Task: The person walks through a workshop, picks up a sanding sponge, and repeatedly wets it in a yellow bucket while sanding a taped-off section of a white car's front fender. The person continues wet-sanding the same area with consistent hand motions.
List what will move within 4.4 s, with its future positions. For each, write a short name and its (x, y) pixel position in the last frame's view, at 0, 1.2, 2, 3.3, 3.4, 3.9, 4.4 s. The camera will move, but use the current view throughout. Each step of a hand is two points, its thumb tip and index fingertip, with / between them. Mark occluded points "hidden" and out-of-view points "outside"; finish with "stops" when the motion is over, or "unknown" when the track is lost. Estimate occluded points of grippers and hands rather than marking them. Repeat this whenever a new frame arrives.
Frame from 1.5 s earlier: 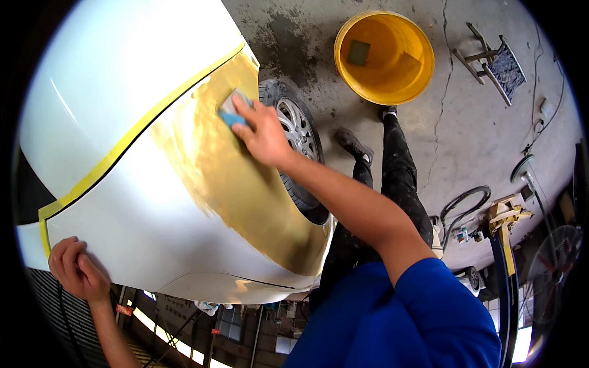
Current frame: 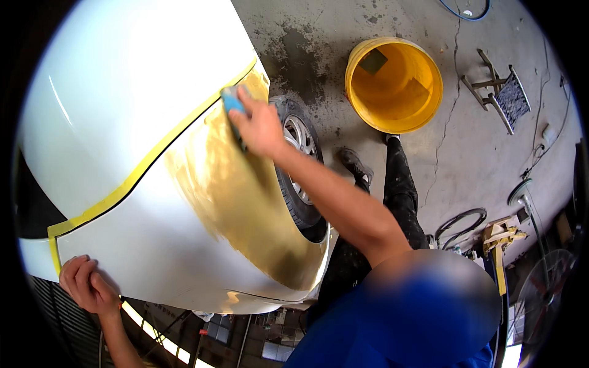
blue sanding block with sandpaper: (236, 109) (242, 112) (238, 119) (253, 92) (253, 114) (250, 86) (255, 140)
right hand: (236, 120)/(246, 92) (231, 127)/(243, 100) (238, 126)/(247, 101) (248, 91)/(268, 82) (249, 99)/(270, 93) (247, 83)/(268, 80) (248, 127)/(268, 112)

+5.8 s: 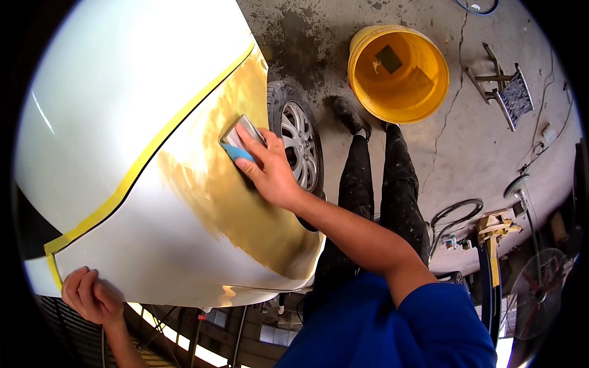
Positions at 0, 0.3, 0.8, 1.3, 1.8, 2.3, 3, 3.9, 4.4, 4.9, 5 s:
blue sanding block with sandpaper: (242, 142) (252, 109) (247, 165) (244, 110) (250, 140) (240, 83) (255, 88) (343, 83) (366, 75) (389, 68) (326, 98)
left hand: (89, 282)/(88, 270) (87, 285)/(83, 274) (93, 285)/(83, 281) (89, 299)/(79, 292) (88, 297)/(79, 290) (84, 292)/(76, 284) (84, 291)/(77, 282) (86, 298)/(79, 288) unknown
right hand: (242, 153)/(243, 120) (249, 125)/(255, 102) (252, 174)/(247, 142) (250, 140)/(244, 109) (252, 159)/(240, 130) (244, 113)/(241, 83) (253, 116)/(252, 88) (341, 83)/(352, 66) (380, 59)/(388, 47) (387, 86)/(383, 59) (335, 124)/(329, 88)

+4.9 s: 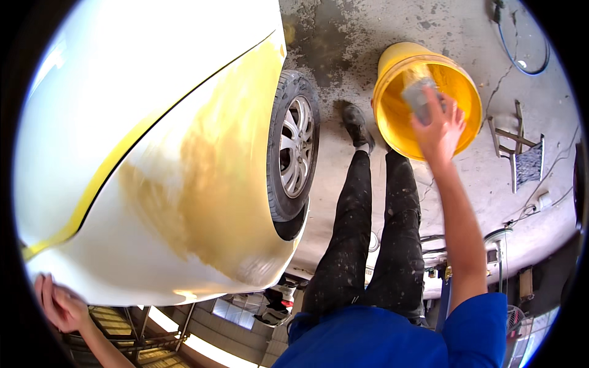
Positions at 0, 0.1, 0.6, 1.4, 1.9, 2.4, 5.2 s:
blue sanding block with sandpaper: (423, 99) (346, 118) (238, 108) (252, 74) (264, 67) (283, 49) (281, 68)
left hand: (49, 285)/(43, 272) (49, 280)/(44, 267) (48, 280)/(43, 267) (59, 290)/(56, 281) (54, 286)/(55, 281) (58, 285)/(55, 276) unknown
right hand: (414, 117)/(421, 88) (346, 150)/(354, 108) (234, 123)/(255, 88) (251, 85)/(267, 63) (266, 71)/(280, 51) (276, 57)/(289, 42) (284, 62)/(295, 51)

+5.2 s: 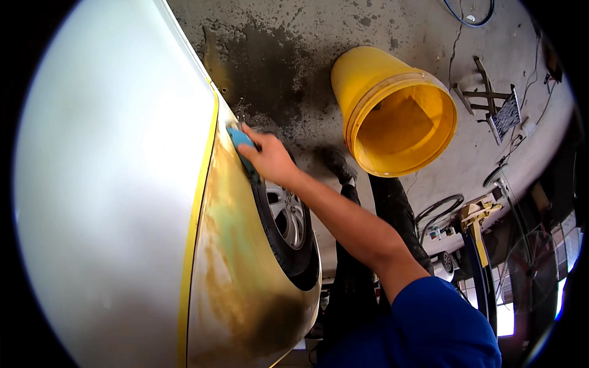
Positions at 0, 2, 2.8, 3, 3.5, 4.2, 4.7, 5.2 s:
blue sanding block with sandpaper: (242, 144) (239, 150) (243, 108) (240, 185) (376, 81) (291, 212) (234, 171) (222, 185)
right hand: (243, 138)/(248, 117) (242, 146)/(246, 123) (244, 115)/(248, 96) (246, 202)/(244, 169) (369, 87)/(387, 72) (304, 228)/(304, 193) (238, 191)/(231, 154) (232, 194)/(227, 156)

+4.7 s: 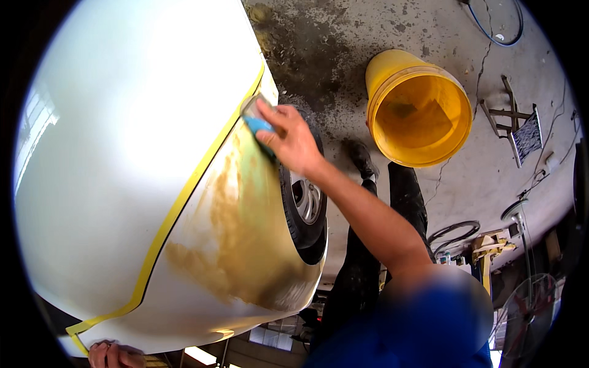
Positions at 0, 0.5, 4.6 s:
blue sanding block with sandpaper: (260, 120) (248, 131) (265, 91)
left hand: (117, 351)/(112, 344) (128, 360)/(119, 351) (127, 354)/(113, 344)
right hand: (259, 137)/(260, 106) (254, 140)/(256, 109) (259, 113)/(263, 95)

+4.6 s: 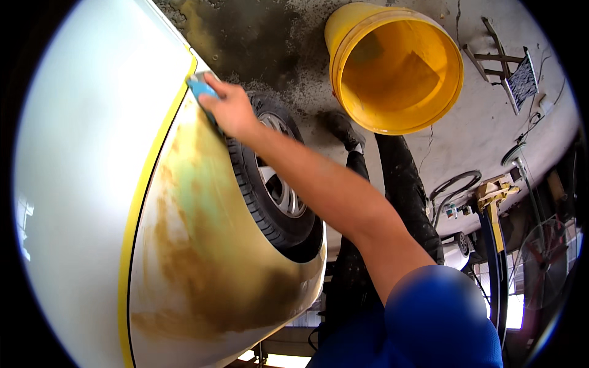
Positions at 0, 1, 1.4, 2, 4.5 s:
blue sanding block with sandpaper: (203, 91) (274, 264) (263, 242) (218, 200) (243, 296)
right hand: (202, 118)/(205, 96) (270, 265)/(263, 243) (262, 245)/(256, 220) (236, 226)/(226, 196) (241, 303)/(231, 289)

